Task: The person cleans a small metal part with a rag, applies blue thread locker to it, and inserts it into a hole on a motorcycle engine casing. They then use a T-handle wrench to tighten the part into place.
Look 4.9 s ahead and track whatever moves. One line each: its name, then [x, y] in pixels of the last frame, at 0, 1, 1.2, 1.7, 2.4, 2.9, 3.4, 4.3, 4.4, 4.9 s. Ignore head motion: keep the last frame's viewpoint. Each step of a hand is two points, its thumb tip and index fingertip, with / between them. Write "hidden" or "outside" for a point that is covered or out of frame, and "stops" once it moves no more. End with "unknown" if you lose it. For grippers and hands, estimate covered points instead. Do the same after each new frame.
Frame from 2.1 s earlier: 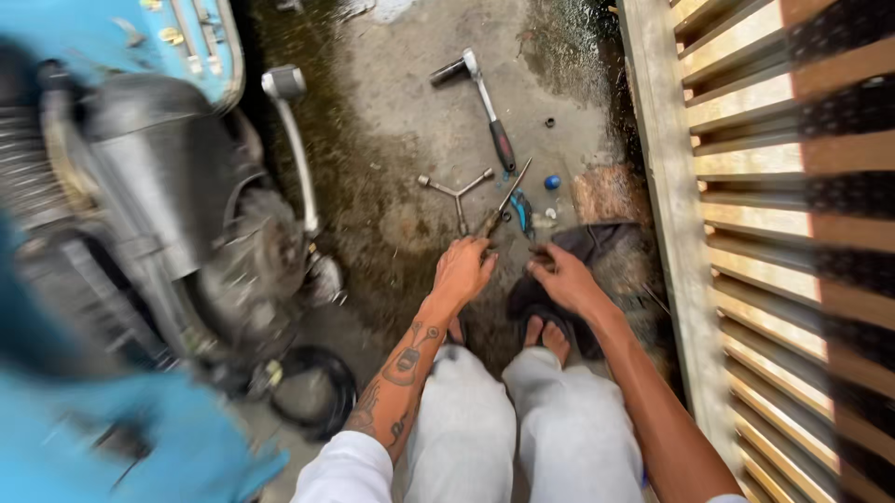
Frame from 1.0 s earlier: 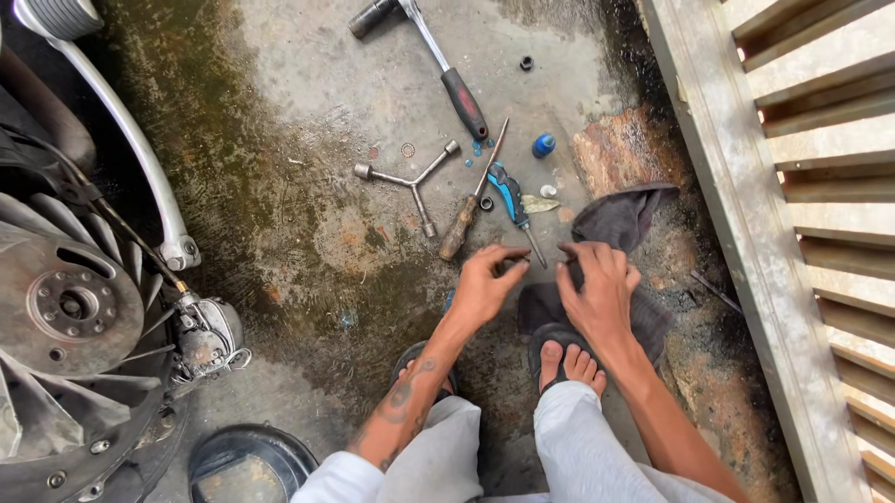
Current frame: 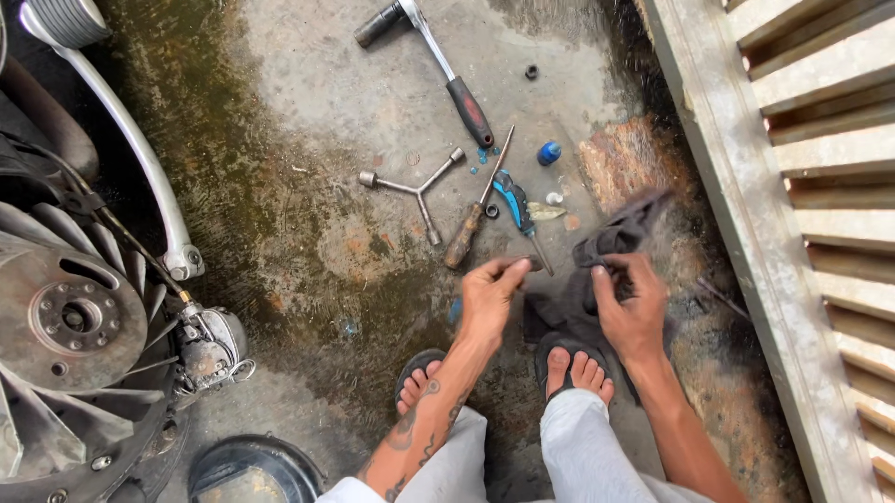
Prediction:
dark grey rag: [598, 284] [583, 293] [580, 292] [572, 288] [568, 284] [577, 296] stops
left hand: [526, 260]/[527, 256] [540, 268]/[542, 262] [532, 271]/[535, 268] [521, 259]/[526, 248] [526, 254]/[526, 236] [535, 258]/[532, 248] [522, 256]/[521, 254] [531, 263]/[532, 257] [530, 263]/[532, 261] [519, 260]/[527, 262]
right hand: [595, 264]/[595, 256] [550, 274]/[553, 268] [539, 281]/[547, 274] [559, 273]/[563, 258] [558, 260]/[560, 254] [546, 260]/[548, 255] [530, 271]/[532, 257] [541, 269]/[540, 251] [538, 272]/[537, 251] [532, 269]/[532, 251]

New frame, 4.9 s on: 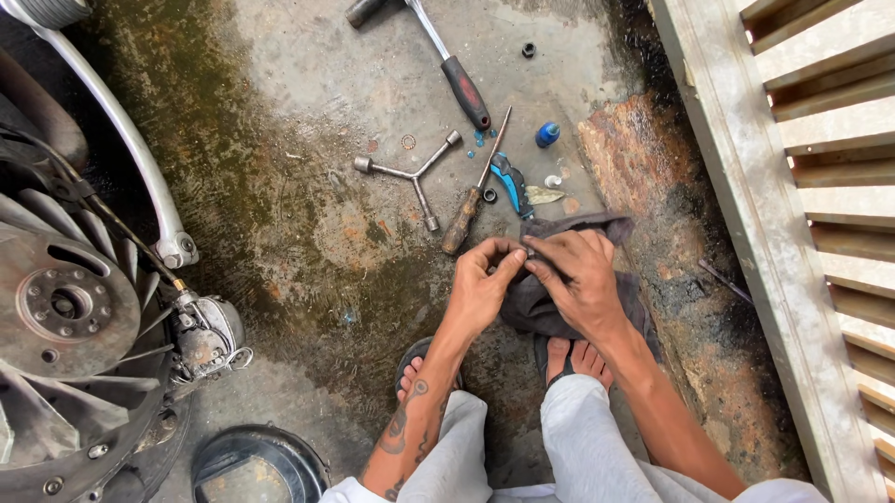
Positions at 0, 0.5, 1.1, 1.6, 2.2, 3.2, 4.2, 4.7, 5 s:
small metal nut: [526, 249] [520, 252] [520, 240] [497, 211] [469, 201] [479, 228] hidden hidden hidden
dark grey rag: [578, 286] [570, 289] [565, 276] [545, 280] stops
blue thread locker bottle: [547, 134] [547, 134] [547, 134] [547, 134] [550, 131] [553, 242] stops
left hand: [516, 250]/[524, 252] [521, 257]/[520, 245] [514, 235]/[517, 231] [495, 210]/[498, 209] [471, 206]/[482, 185] [484, 237]/[477, 209] [495, 233]/[506, 199] [488, 233]/[497, 205] [493, 236]/[502, 207]
right hand: [529, 259]/[529, 240] [537, 260]/[537, 238] [524, 251]/[520, 231] [541, 183]/[548, 166] [536, 143]/[540, 123] [535, 255]/[547, 220] stops

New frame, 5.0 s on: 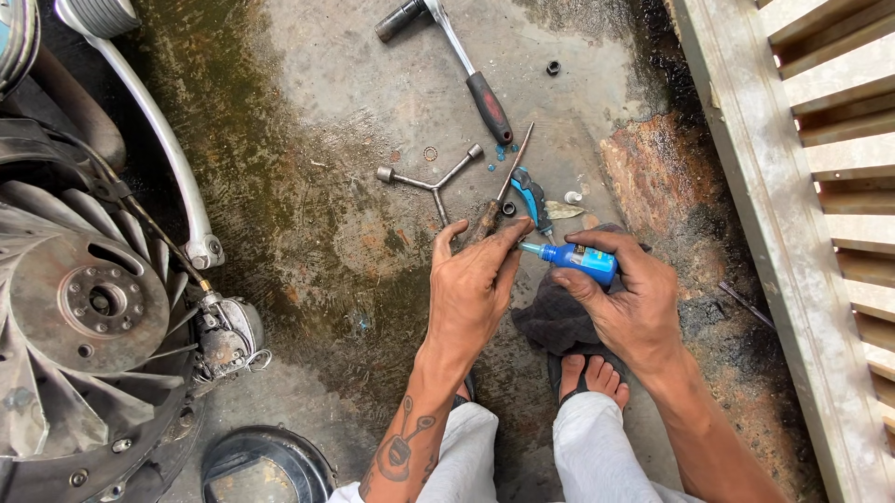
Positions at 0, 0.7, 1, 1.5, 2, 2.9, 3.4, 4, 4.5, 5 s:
small metal nut: hidden [517, 246] [518, 243] [510, 245] [502, 250] [495, 254] [497, 255] [499, 246] [500, 239] [508, 238]
blue thread locker bottle: [576, 258] [577, 258] [581, 256] [579, 254] [565, 252] [540, 272] [548, 260] [552, 260] [542, 266] [545, 264]
left hand: [517, 250]/[529, 222] [519, 249]/[532, 225] [521, 247]/[531, 222] [514, 252]/[519, 223] [504, 261]/[517, 230] [493, 264]/[501, 233] [494, 268]/[502, 238] [514, 251]/[528, 249] [497, 247]/[506, 225] [506, 244]/[515, 221]
right hand: [561, 264]/[577, 233] [564, 264]/[578, 233] [565, 264]/[584, 233] [563, 260]/[576, 233] [561, 263]/[559, 238] [527, 280]/[534, 250] [545, 271]/[548, 247] [548, 269]/[544, 252] [529, 274]/[533, 246] [533, 269]/[535, 244]

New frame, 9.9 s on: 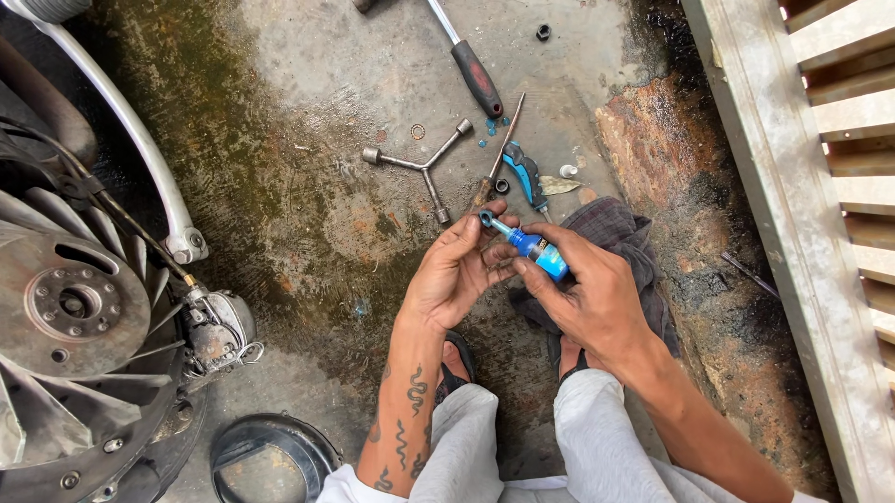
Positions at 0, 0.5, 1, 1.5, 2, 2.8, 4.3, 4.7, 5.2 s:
small metal nut: [485, 218] [492, 221] [498, 222] [496, 220] [504, 224] [486, 218] [470, 232] [459, 247] [487, 249]
blue thread locker bottle: [537, 250] [532, 250] [533, 249] [540, 247] [536, 249] [573, 197] [556, 136] stops
left hand: [477, 220]/[503, 202] [485, 224]/[508, 210] [489, 224]/[511, 211] [488, 224]/[512, 208] [497, 227]/[518, 214] [478, 221]/[505, 205] [463, 225]/[483, 188] [450, 238]/[474, 197] [555, 285]/[548, 272]
right hand: [517, 261]/[524, 224] [516, 257]/[527, 228] [514, 255]/[525, 228] [520, 251]/[528, 221] [516, 250]/[529, 227] [553, 219]/[571, 184] [482, 246]/[480, 209] [467, 258]/[461, 230] [486, 262]/[489, 237]

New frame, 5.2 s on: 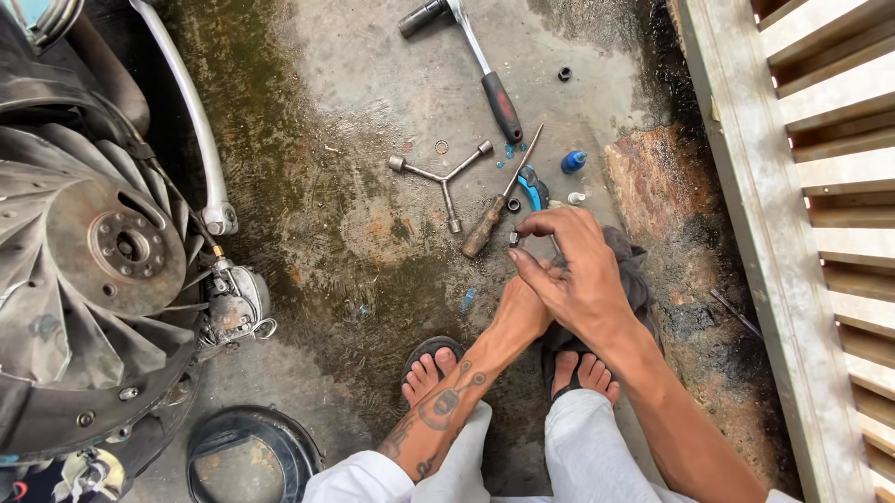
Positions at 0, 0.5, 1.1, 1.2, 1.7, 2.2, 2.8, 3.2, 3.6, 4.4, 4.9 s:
small metal nut: [515, 239] [459, 252] [196, 251] [187, 246] [129, 250] [108, 254] [99, 249] [100, 247] hidden hidden [119, 243]
left hand: [562, 293]/[557, 281] [458, 245]/[468, 241] [277, 255]/[294, 249] [257, 277]/[276, 269] [149, 309]/[162, 285] [160, 304]/[171, 285] [176, 297]/[184, 282] [184, 300]/[184, 286] [193, 300]/[189, 286] [177, 308]/[172, 288] [328, 251]/[331, 239]
right hand: [512, 251]/[518, 228] [455, 262]/[453, 239] [183, 266]/[168, 239] [168, 261]/[152, 235] [124, 254]/[121, 243] [100, 252]/[89, 246] [91, 248]/[81, 236] [92, 246]/[81, 234] [104, 251]/[90, 240] [105, 249]/[88, 243] [300, 224]/[282, 217]

